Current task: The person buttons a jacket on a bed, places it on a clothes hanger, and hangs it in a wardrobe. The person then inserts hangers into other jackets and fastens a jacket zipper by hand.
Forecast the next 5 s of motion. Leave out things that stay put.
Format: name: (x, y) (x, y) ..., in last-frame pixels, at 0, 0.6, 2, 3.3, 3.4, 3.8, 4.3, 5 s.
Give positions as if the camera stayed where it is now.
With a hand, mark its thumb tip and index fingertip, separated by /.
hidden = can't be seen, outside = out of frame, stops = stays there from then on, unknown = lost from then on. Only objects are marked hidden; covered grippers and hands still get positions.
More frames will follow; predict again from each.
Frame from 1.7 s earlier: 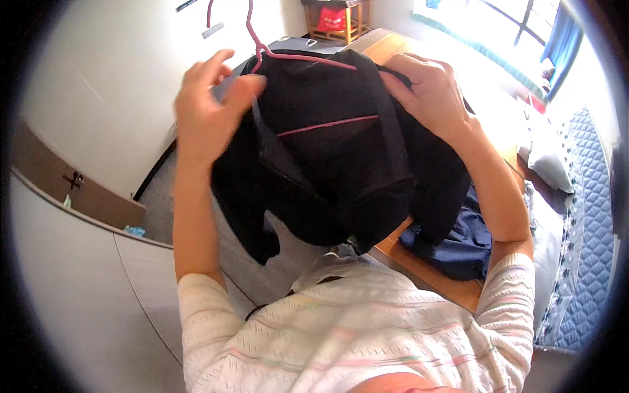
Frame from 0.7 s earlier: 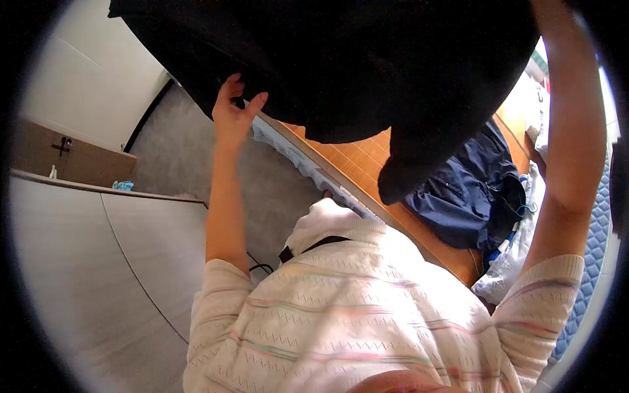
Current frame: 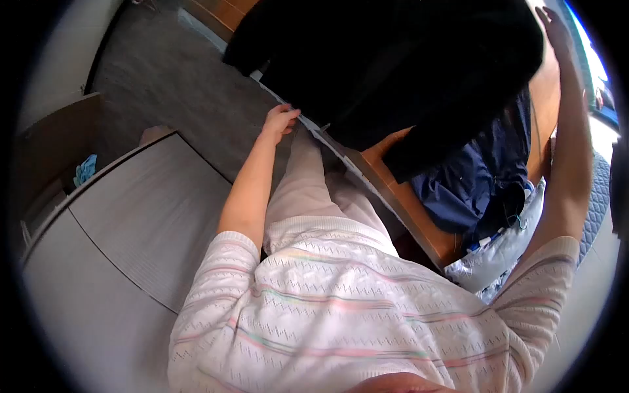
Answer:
dark zip-up jacket: (388, 59) (377, 65) (384, 42) (373, 60) (373, 60) (369, 60) (367, 63) (364, 67)
left hand: (297, 111)/(290, 107) (337, 108)/(334, 114) (351, 107)/(351, 107) (355, 100)/(349, 109) (354, 96)/(349, 102) (350, 93)/(347, 96) (355, 100)/(350, 114) (352, 98)/(347, 106)
right hand: (544, 28)/(547, 26) (359, 108)/(357, 103) (359, 103)/(361, 103) (362, 95)/(364, 98) (362, 94)/(364, 96) (358, 90)/(361, 92) stops

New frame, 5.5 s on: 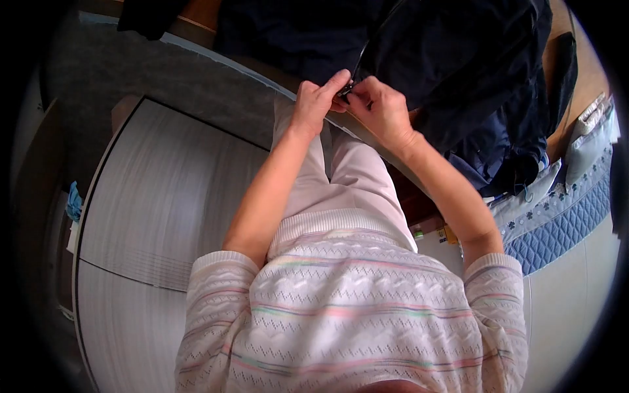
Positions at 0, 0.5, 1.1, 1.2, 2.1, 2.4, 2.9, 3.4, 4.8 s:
dark zip-up jacket: (369, 31) (369, 40) (361, 40) (359, 40) (356, 40) (356, 40) (352, 44) (352, 43) (361, 37)
left hand: (348, 77)/(349, 92) (347, 83)/(348, 89) (337, 80)/(334, 90) (338, 80)/(336, 89) (336, 81)/(334, 94) (332, 79)/(331, 91) (333, 79)/(335, 90) (332, 80)/(335, 91) (364, 88)/(350, 78)
right hand: (352, 96)/(359, 91) (336, 108)/(340, 102) (350, 92)/(351, 82) (351, 90)/(351, 81) (351, 87)/(351, 84) (348, 89)/(358, 75) (354, 89)/(353, 84) (353, 72)/(352, 73) (359, 114)/(365, 112)

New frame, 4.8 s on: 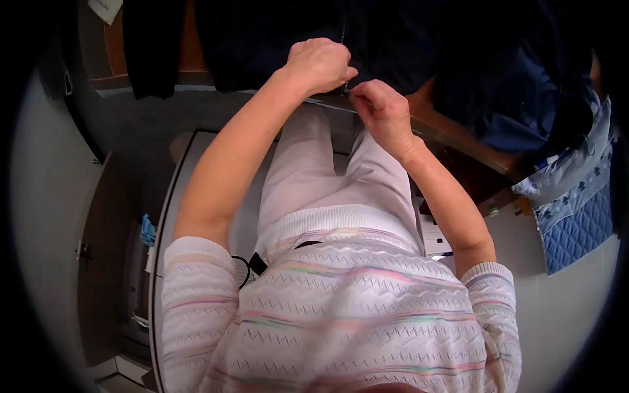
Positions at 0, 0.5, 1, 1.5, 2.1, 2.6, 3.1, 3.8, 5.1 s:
dark zip-up jacket: (324, 25) (341, 27) (349, 32) (332, 7) (327, 12) (313, 12) stops
left hand: (353, 71)/(339, 66) (363, 72)/(349, 78) (370, 83)/(357, 90) (351, 88)/(351, 83) (346, 87)/(340, 81) (350, 89)/(341, 84) (354, 90)/(351, 86) (358, 88)/(352, 83) (352, 89)/(345, 84)
right hand: (355, 99)/(358, 95) (357, 105)/(359, 98) (364, 98)/(353, 103) (357, 107)/(348, 118) (353, 115)/(342, 119) (354, 113)/(345, 113) (357, 112)/(348, 116) (363, 111)/(357, 120) (365, 103)/(354, 109)

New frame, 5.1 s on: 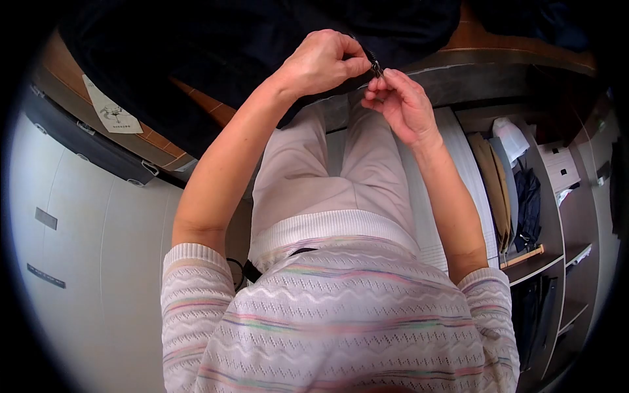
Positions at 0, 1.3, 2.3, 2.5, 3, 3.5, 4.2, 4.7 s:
left hand: (366, 64)/(359, 61) (356, 75)/(351, 71) (357, 71)/(354, 73) (361, 73)/(356, 74) (351, 69)/(346, 62) (357, 71)/(351, 68) (360, 74)/(357, 70) (362, 80)/(371, 64)
right hand: (393, 69)/(384, 84) (385, 86)/(383, 92) (381, 83)/(379, 88) (380, 79)/(377, 84) (378, 79)/(377, 86) (379, 78)/(378, 85) (371, 86)/(372, 96) (376, 86)/(375, 96)

